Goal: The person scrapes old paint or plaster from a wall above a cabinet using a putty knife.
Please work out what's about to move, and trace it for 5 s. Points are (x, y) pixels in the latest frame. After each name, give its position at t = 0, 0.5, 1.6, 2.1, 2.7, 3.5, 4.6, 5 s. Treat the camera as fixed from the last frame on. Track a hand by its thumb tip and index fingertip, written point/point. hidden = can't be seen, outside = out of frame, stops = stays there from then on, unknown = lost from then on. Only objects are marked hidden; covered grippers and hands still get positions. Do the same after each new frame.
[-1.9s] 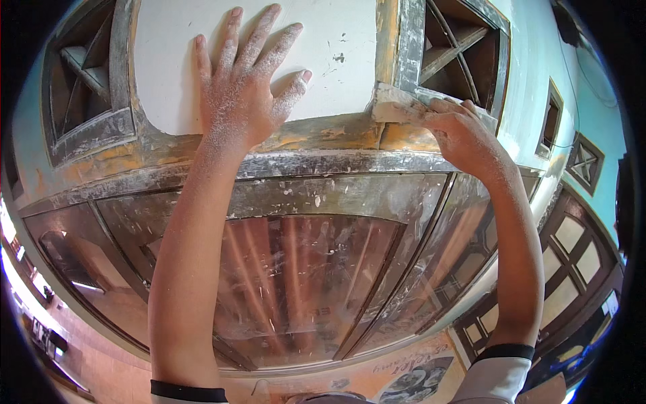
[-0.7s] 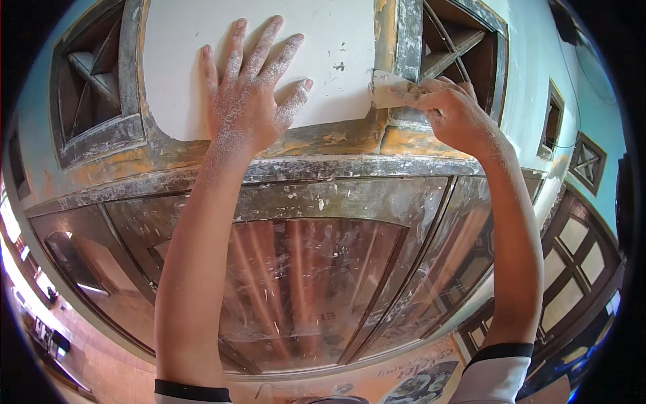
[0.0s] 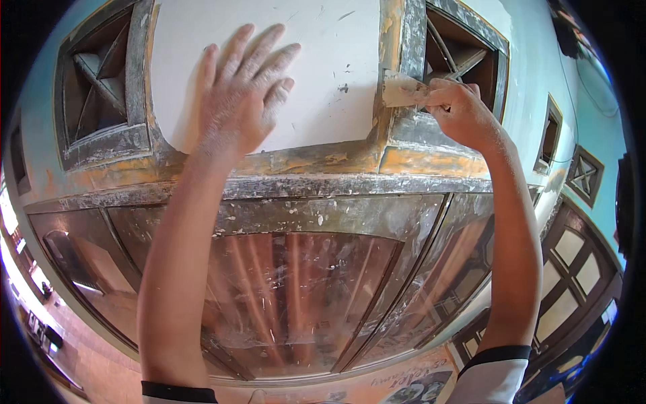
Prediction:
putty knife with yellow handle: (417, 93) (414, 86) (417, 80) (422, 67) (417, 53) (415, 27) (429, 24) (416, 33)
left hand: (283, 79)/(293, 45) (257, 29)/outside (262, 28)/outside unknown
right hand: (431, 102)/(413, 101) (434, 101)/(416, 97) (435, 93)/(418, 88) (435, 81)/(421, 73) (436, 60)/(423, 50) (438, 39)/(426, 29) (440, 28)/(430, 22) (428, 36)/(419, 31)

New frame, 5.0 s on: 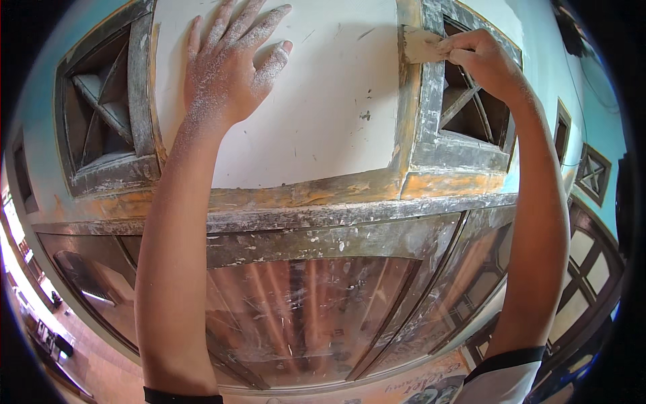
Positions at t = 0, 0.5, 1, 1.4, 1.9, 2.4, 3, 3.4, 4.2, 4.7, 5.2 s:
putty knife with yellow handle: (435, 47) (438, 63) (441, 82) (437, 99) (434, 109) (440, 120) (429, 135) (429, 149) (420, 168) (399, 192) (396, 173)
left hand: (275, 48)/(271, 7) (277, 49)/(273, 7) (278, 49)/(275, 9) (277, 49)/(274, 7) (275, 49)/(272, 7) (278, 50)/(276, 6) (275, 52)/(272, 9) (276, 53)/(273, 9) (282, 62)/(274, 17) (288, 85)/(289, 43) (289, 95)/(290, 51)
right hand: (448, 51)/(437, 44) (451, 65)/(439, 58) (450, 90)/(440, 81) (448, 107)/(438, 104) (444, 116)/(431, 110) (446, 128)/(432, 123) (441, 142)/(426, 136) (440, 158)/(424, 150) (432, 181)/(416, 172) (397, 220)/(397, 184) (392, 199)/(395, 162)

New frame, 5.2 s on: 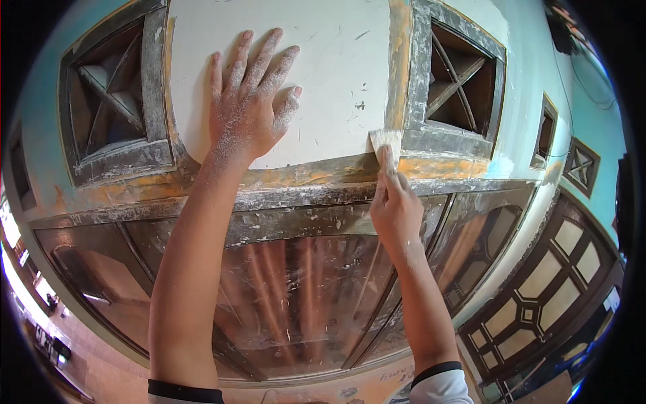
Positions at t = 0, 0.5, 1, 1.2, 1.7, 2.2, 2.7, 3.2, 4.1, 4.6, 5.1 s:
putty knife with yellow handle: (387, 158) (394, 117) (408, 16) outside (384, 109) (393, 6) (373, 131) (385, 64) (342, 176) (360, 151) (329, 108)
left hand: (292, 88)/(294, 48) (296, 89)/(299, 48) (298, 90)/(299, 49) (300, 91)/(301, 49) (299, 89)/(300, 48) (264, 71)/(258, 28) (265, 69)/(259, 29) (264, 70)/(259, 30) (258, 81)/(250, 39) (284, 175)/(243, 75) (282, 141)/(247, 88)
right hand: (383, 182)/(386, 148) (391, 140)/(393, 108) (409, 32)/(404, 18) (411, 15)/outside (377, 133)/(378, 112) (386, 18)/(387, 0) (370, 158)/(371, 144) (375, 98)/(377, 98) (336, 198)/(343, 161) (347, 182)/(361, 137) (311, 143)/(326, 98)

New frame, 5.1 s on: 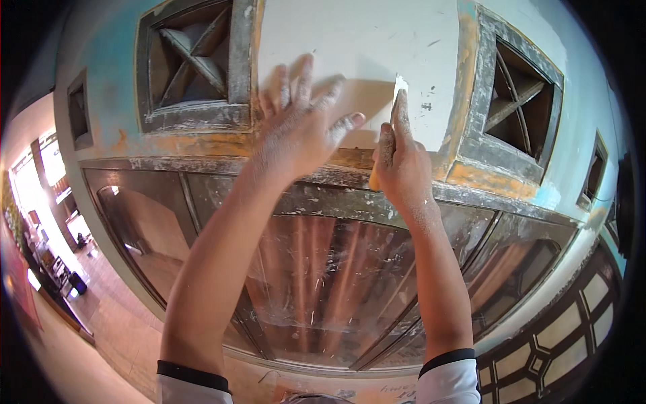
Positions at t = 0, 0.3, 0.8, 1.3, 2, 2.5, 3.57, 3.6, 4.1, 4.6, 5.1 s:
putty knife with yellow handle: (398, 104) (345, 103) (286, 150) (243, 146) (250, 134) (249, 126) (248, 117) (248, 117) (246, 112) (245, 101) (244, 101)
left hand: (351, 125)/(324, 73) (346, 129)/(339, 121) (289, 161)/(278, 135) (246, 177)/(243, 139) (251, 167)/(257, 126) (250, 164)/(256, 121) (248, 157)/(253, 112) (248, 158)/(253, 112) (247, 153)/(251, 108) (243, 141)/(250, 98) (244, 137)/(250, 94)
right hand: (377, 133)/(395, 94) (327, 149)/(341, 104) (319, 187)/(313, 166) (346, 120)/(335, 96) (343, 73)/(335, 40) stops

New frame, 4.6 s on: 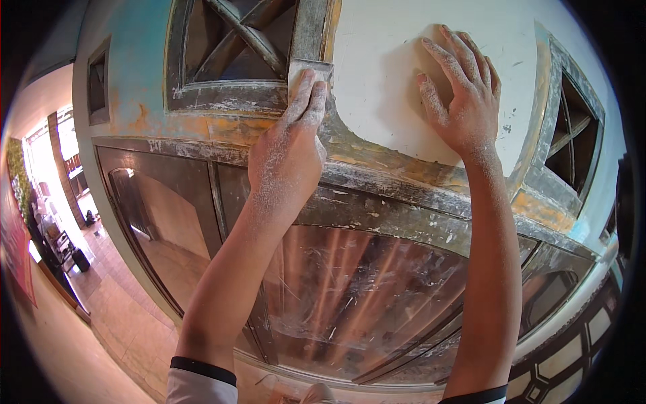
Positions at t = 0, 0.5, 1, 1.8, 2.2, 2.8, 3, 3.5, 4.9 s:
putty knife with yellow handle: (307, 87) (306, 86) (306, 77) (308, 61) (310, 55) (312, 45) (311, 39) (311, 27) outside
left hand: (299, 134)/(314, 84) (301, 130)/(314, 79) (299, 123)/(314, 72) (305, 111)/(313, 58) (306, 106)/(313, 53) (307, 95)/(314, 43) (306, 86)/(316, 38) (305, 73)/(317, 26) (315, 34)/(303, 14)
right hand: (428, 75)/(426, 40) (424, 75)/(424, 40) (425, 74)/(425, 39) (426, 75)/(425, 39) (427, 76)/(427, 39) (425, 77)/(427, 41) (425, 78)/(426, 42) (422, 81)/(425, 43) (416, 85)/(420, 49)

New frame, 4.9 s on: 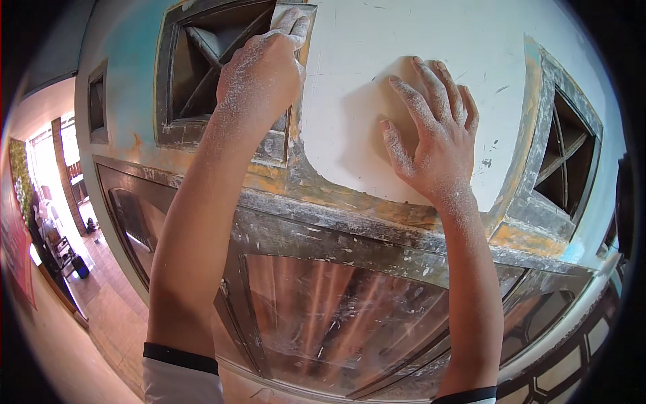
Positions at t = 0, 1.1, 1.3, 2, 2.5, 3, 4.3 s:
putty knife with yellow handle: (291, 23) (288, 24) (288, 22) (283, 17) (285, 15) (286, 10) (286, 7)
left hand: (292, 70)/(281, 49) (284, 63)/(283, 40) (285, 61)/(284, 37) (274, 60)/(278, 34) (283, 50)/(281, 32) (285, 51)/(283, 24) (285, 44)/(285, 22)
right hand: (392, 121)/(397, 81) (391, 116)/(397, 73) (392, 83)/(401, 37) unknown

